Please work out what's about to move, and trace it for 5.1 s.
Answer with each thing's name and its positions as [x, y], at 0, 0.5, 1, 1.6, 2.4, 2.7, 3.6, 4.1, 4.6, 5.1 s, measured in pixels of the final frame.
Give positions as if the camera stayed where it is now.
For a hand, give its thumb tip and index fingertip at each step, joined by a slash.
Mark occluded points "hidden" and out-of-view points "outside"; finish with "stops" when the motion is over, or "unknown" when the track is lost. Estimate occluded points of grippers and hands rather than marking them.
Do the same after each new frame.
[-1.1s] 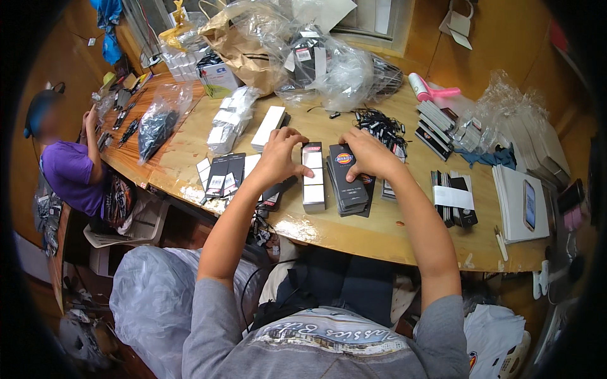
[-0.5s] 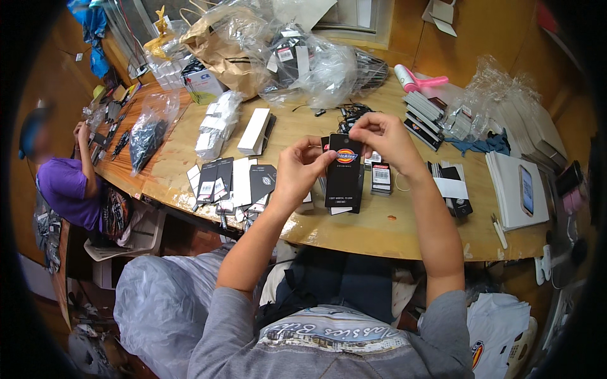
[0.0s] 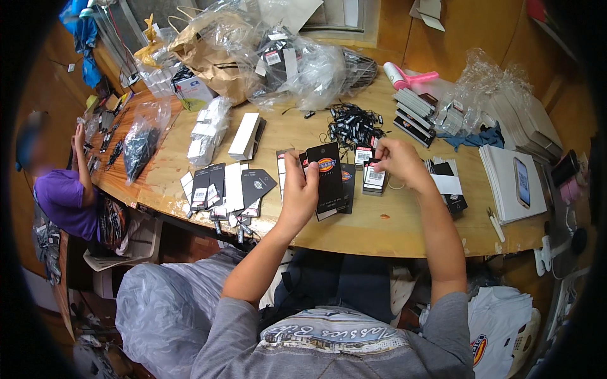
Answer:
black Dickies hang tag: [325, 174] [334, 188] [329, 191] [381, 169] [356, 243] [354, 211] [364, 215] [364, 210] [383, 205] [365, 211]
narrow white tag with black and red top: [316, 188] [317, 195] [312, 201] [361, 172] [336, 238] [336, 216] hidden hidden hidden hidden
small barcode tag with red header: [374, 174] [334, 173] [328, 174] [393, 157] [368, 235] [357, 199] hidden hidden hidden hidden
black string tag fastener: hidden hidden [370, 126] [391, 112] [424, 152] [415, 169] [380, 223] [380, 222] [381, 225] hidden
left hand: [315, 163]/[309, 155] [331, 174]/[323, 160] [323, 173]/[321, 164] [391, 157]/[390, 147] [369, 234]/[377, 215] [356, 198]/[359, 181] [357, 217]/[376, 200] [357, 213]/[358, 197] [353, 224]/[379, 206] [355, 211]/[358, 202]
right hand: [376, 173]/[378, 160] [365, 140]/[364, 136] [371, 118]/[372, 119] [410, 79]/[406, 78] [467, 99]/[463, 94] [449, 163]/[446, 161] [380, 203]/[384, 203] [376, 210]/[382, 211] [382, 211]/[388, 212] [371, 216]/[378, 216]

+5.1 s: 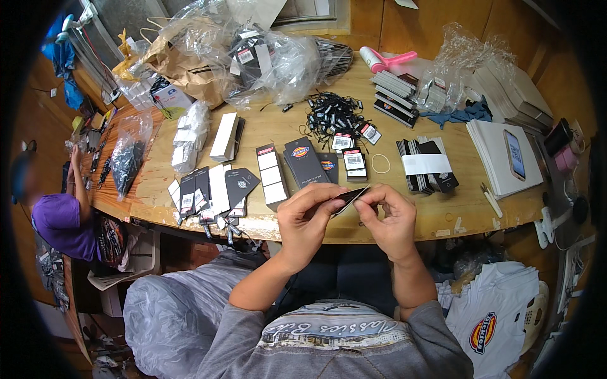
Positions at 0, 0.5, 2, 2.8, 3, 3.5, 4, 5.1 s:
black Dickies hang tag: [348, 200] [356, 209] [348, 218] [348, 227] [348, 230] [347, 236] hidden [371, 283]
narrow white tag with black and red top: hidden hidden [321, 243] [331, 238] [334, 237] [340, 234] [318, 226] hidden
black string tag fastener: hidden hidden [368, 217] [326, 206] [319, 219] [366, 213] [370, 219] [391, 240]
left hand: [338, 201]/[340, 191] [342, 212]/[348, 201] [317, 201]/[319, 202] [313, 199]/[310, 200] [302, 202]/[298, 197] [331, 214]/[338, 200] [349, 222]/[336, 202] [381, 285]/[385, 243]
right hand: [356, 204]/[363, 203] [359, 204]/[367, 202] [374, 221]/[373, 206] [334, 232]/[334, 218] [324, 236]/[323, 223] [376, 214]/[364, 214] [379, 214]/[385, 232] [395, 235]/[404, 245]

